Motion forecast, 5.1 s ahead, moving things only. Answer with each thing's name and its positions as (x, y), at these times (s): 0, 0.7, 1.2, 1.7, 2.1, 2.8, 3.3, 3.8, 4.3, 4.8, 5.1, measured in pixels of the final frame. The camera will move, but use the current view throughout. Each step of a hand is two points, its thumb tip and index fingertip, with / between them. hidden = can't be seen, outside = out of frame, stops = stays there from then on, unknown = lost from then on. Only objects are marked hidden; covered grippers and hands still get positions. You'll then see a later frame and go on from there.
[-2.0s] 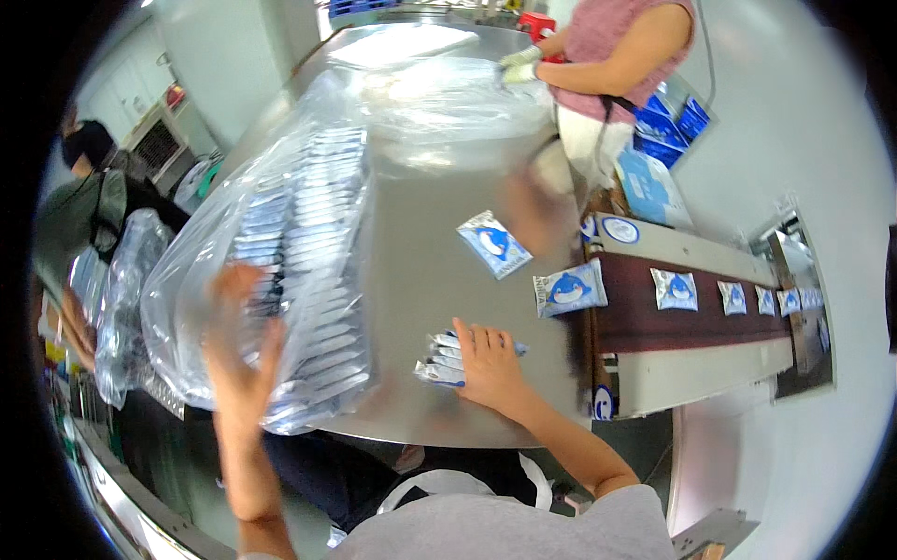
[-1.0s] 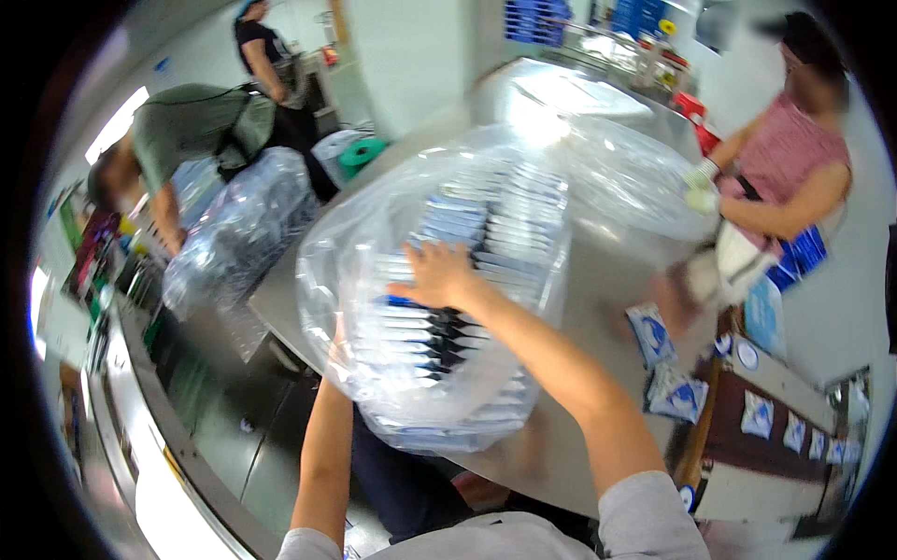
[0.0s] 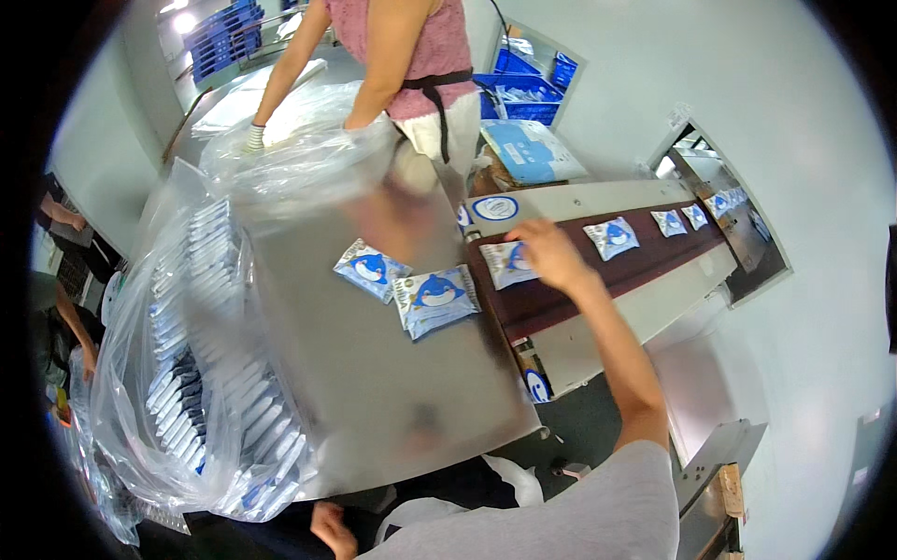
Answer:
stack of blue whale packets: (436, 301) (452, 291) (431, 363) (227, 285) (171, 322) hidden hidden hidden hidden hidden hidden
blue whale packet: (370, 269) (370, 269) (370, 269) (370, 269) (370, 269) (370, 269) (370, 269) (370, 269) (370, 269) (362, 262) (361, 324)
stack of blue whale packets: hidden hidden hidden hidden (433, 303) (433, 303) (433, 303) (433, 303) (413, 328) (391, 290) (373, 338)
left hand: (330, 505)/(331, 506) (380, 449)/(379, 450) (377, 495)/(379, 487) (137, 355)/(115, 299) (101, 327)/(100, 326) (384, 459)/(384, 439) (380, 440)/(373, 409) (397, 424)/(392, 402) (396, 317)/(413, 313) (352, 259)/(370, 267) (339, 324)/(335, 318)
right hand: (528, 252)/(516, 240) (488, 278)/(471, 259) (458, 381)/(438, 330) (261, 325)/(248, 266) (179, 343)/(154, 300) (329, 365)/(341, 364) (536, 267)/(533, 261) (537, 256)/(530, 232) (403, 337)/(416, 307) (357, 278)/(383, 266) (358, 338)/(387, 301)

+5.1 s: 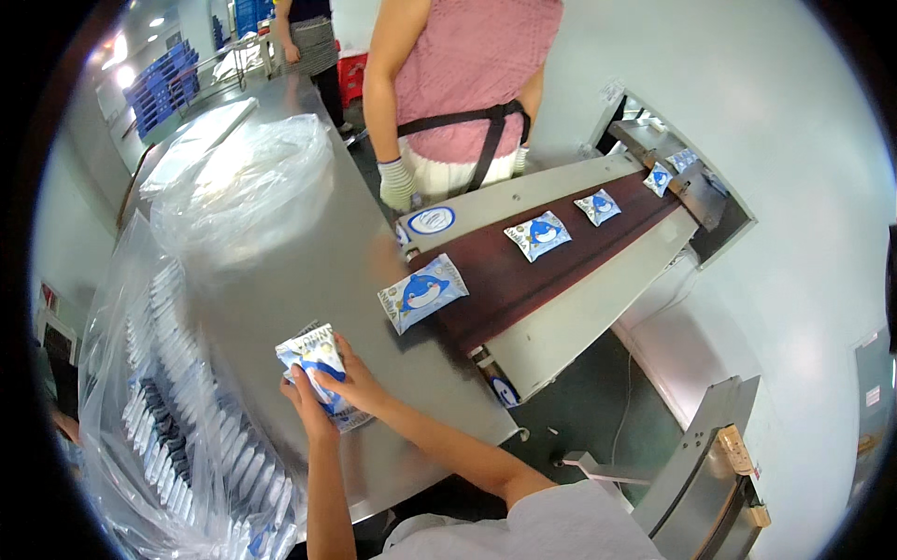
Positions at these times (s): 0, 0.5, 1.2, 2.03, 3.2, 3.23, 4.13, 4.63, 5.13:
large clear plastic bag of packets: (182, 406) (182, 406) (182, 406) (181, 425) (174, 421) stops
stack of blue whale packets: (325, 378) (333, 430) (216, 491) (132, 329) hidden hidden hidden hidden hidden
stack of blue whale packets: hidden (385, 322) (385, 322) (385, 322) (385, 322) (385, 322) (348, 457) (334, 444) (326, 452)
left hand: (293, 370)/(291, 363) (363, 453)/(328, 420) (286, 496)/(187, 457) unknown
right hand: (313, 380)/(337, 336) (359, 467)/(333, 405) (294, 488)/(259, 455) (145, 337)/(134, 288) (355, 448)/(363, 443) (359, 450)/(366, 444) (383, 448)/(349, 411) (349, 428)/(346, 406) (352, 487)/(331, 423)

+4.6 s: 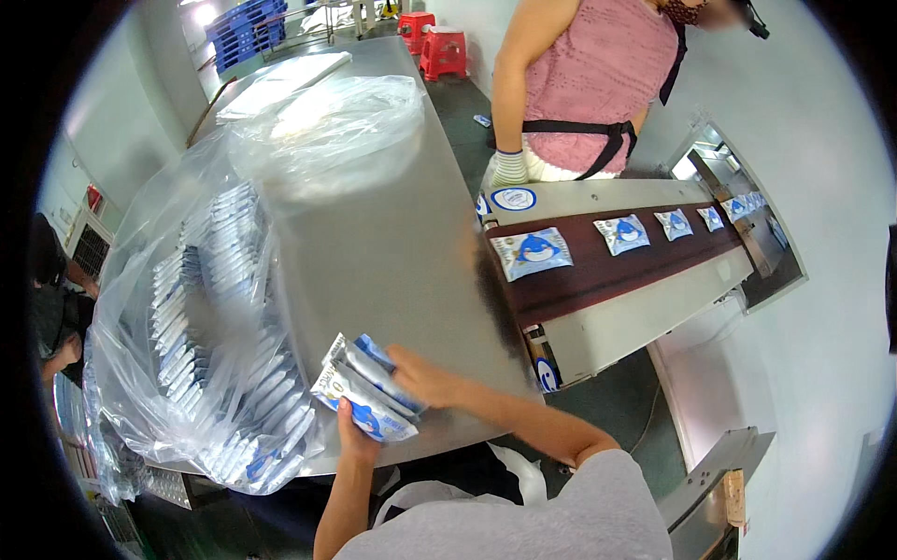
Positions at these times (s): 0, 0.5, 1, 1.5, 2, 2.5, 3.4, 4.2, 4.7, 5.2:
stack of blue whale packets: (367, 389) (356, 395) (370, 371) (194, 212) (190, 238) (183, 242) hidden hidden hidden hidden
stack of blue whale packets: hidden (443, 288) (443, 288) (443, 288) (443, 288) (443, 288) (443, 288) (443, 288) (432, 337) (313, 289)
left hand: (336, 402)/(362, 377) (383, 428)/(359, 389) (394, 447)/(385, 427) (376, 450)/(369, 439) (352, 430)/(345, 417) (356, 432)/(349, 420) (381, 441)/(382, 436) (368, 477)/(368, 472) (228, 447)/(214, 429) (249, 427)/(234, 421)
right hand: (387, 377)/(387, 356) (372, 436)/(372, 367) (386, 398)/(364, 344) (189, 233)/(178, 178) (197, 250)/(184, 221) (164, 240)/(177, 213) (389, 382)/(394, 379) (503, 226)/(484, 213) (446, 357)/(425, 295) (321, 324)/(306, 292)

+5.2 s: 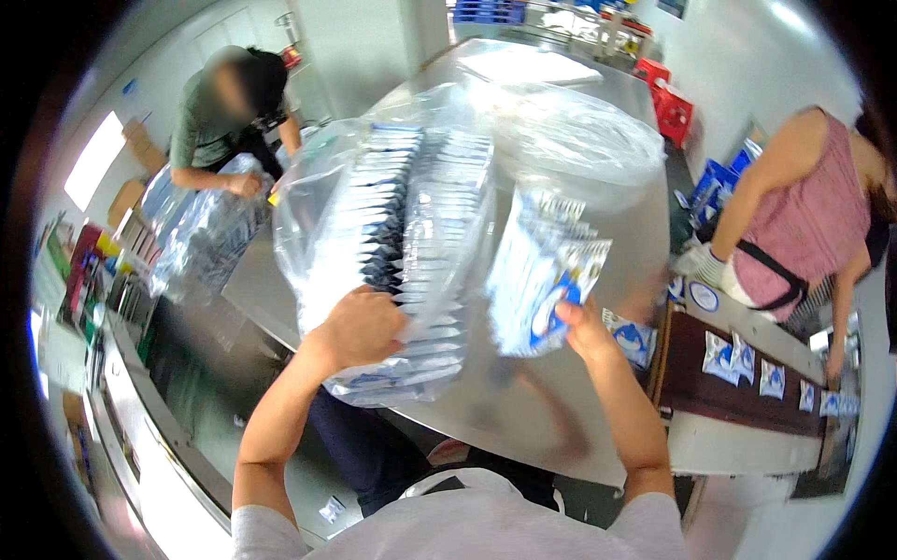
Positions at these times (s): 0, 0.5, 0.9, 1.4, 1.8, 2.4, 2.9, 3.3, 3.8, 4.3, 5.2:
stack of blue whale packets: (544, 273) (447, 277) (433, 314) hidden hidden hidden hidden hidden hidden hidden hidden
stack of blue whale packets: (631, 339) (631, 339) (631, 339) (631, 339) (631, 339) (614, 338) (583, 376) (542, 395) (535, 293) (416, 269) (418, 286)
left hand: (400, 345)/(387, 331) (410, 324)/(413, 321) (318, 344)/(320, 339) (475, 439)/(481, 433) (504, 439)/(508, 436) (593, 340)/(595, 339) (564, 397)/(557, 356) (527, 419)/(530, 378) (498, 424)/(489, 385) (453, 428)/(450, 402) (403, 423)/(385, 397)
right hand: (553, 309)/(541, 272) (464, 294)/(449, 249) (429, 354)/(405, 298) (509, 308)/(512, 308) (704, 349)/(705, 323) (612, 357)/(611, 334) (552, 411)/(609, 352) (516, 436)/(536, 377) (535, 309)/(540, 276) (443, 290)/(428, 238) (391, 302)/(401, 258)

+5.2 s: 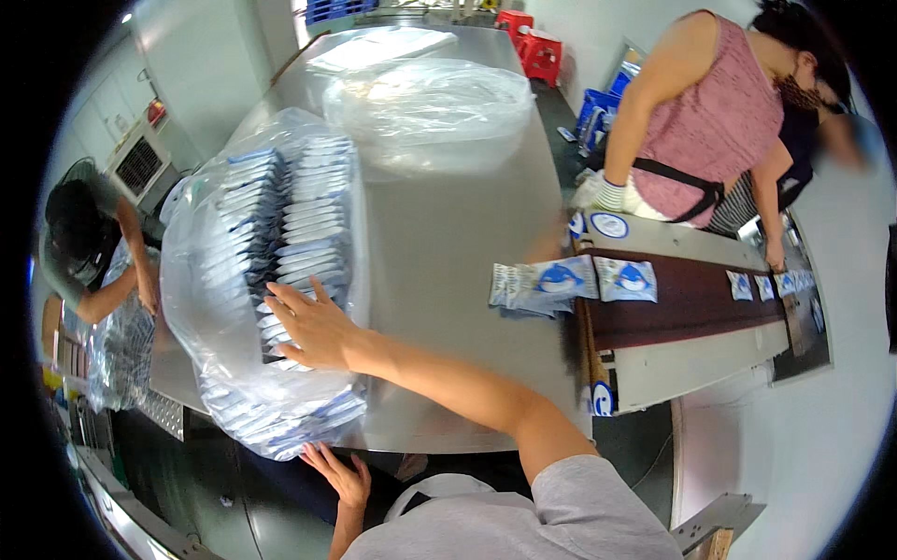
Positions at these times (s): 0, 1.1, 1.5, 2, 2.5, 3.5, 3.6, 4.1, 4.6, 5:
stack of blue whale packets: (535, 287) (535, 287) (532, 293) (506, 348) (284, 219) hidden hidden hidden hidden hidden
left hand: (352, 453)/(323, 436) (391, 446)/(395, 440) (393, 446)/(400, 441) (408, 441)/(411, 435) (417, 436)/(415, 426) (308, 245)/(300, 222) (312, 245)/(311, 231) (283, 256)/(284, 234) (414, 419)/(426, 401) (500, 395)/(503, 388)
right hand: (281, 345)/(276, 296) (665, 283)/(658, 261) (535, 299)/(524, 272) (505, 371)/(511, 313) (291, 221)/(309, 183) (324, 234)/(333, 224) (364, 224)/(367, 213) (523, 268)/(516, 240) (702, 287)/(696, 269) (603, 262)/(591, 228)

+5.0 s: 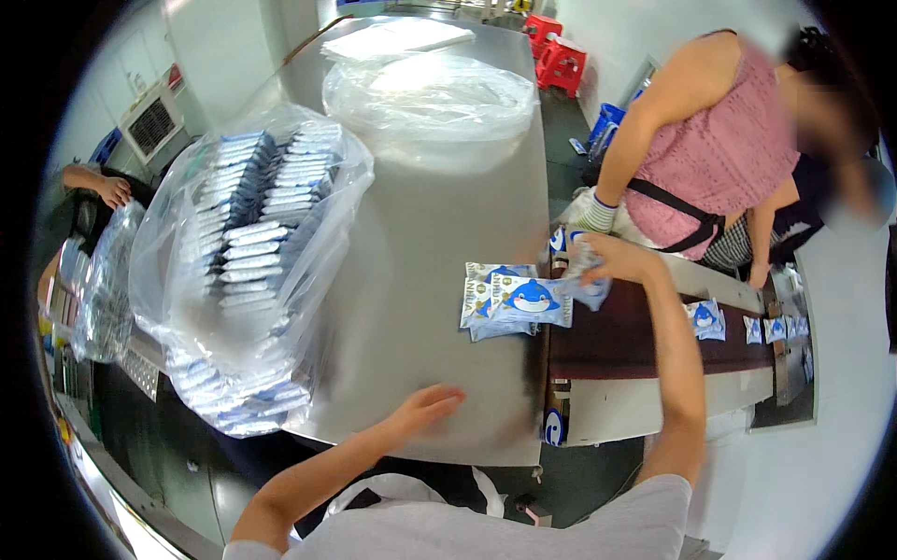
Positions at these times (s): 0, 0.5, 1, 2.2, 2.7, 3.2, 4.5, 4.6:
stack of blue whale packets: (507, 300) (470, 333) (415, 362) (290, 204) hidden hidden hidden hidden
stack of blue whale packets: hidden hidden hidden hidden (517, 302) (517, 302) (480, 359) (477, 368)
left hand: (452, 403)/(460, 396) (469, 334)/(477, 337) (414, 395)/(381, 343) (405, 403)/(396, 371) (389, 397)/(379, 363) stops
right hand: (584, 282)/(579, 245) (465, 329)/(480, 301) (414, 397)/(459, 323) (253, 221)/(280, 171) (353, 314)/(357, 311) (464, 371)/(459, 358) (502, 384)/(512, 324) (498, 395)/(508, 337)

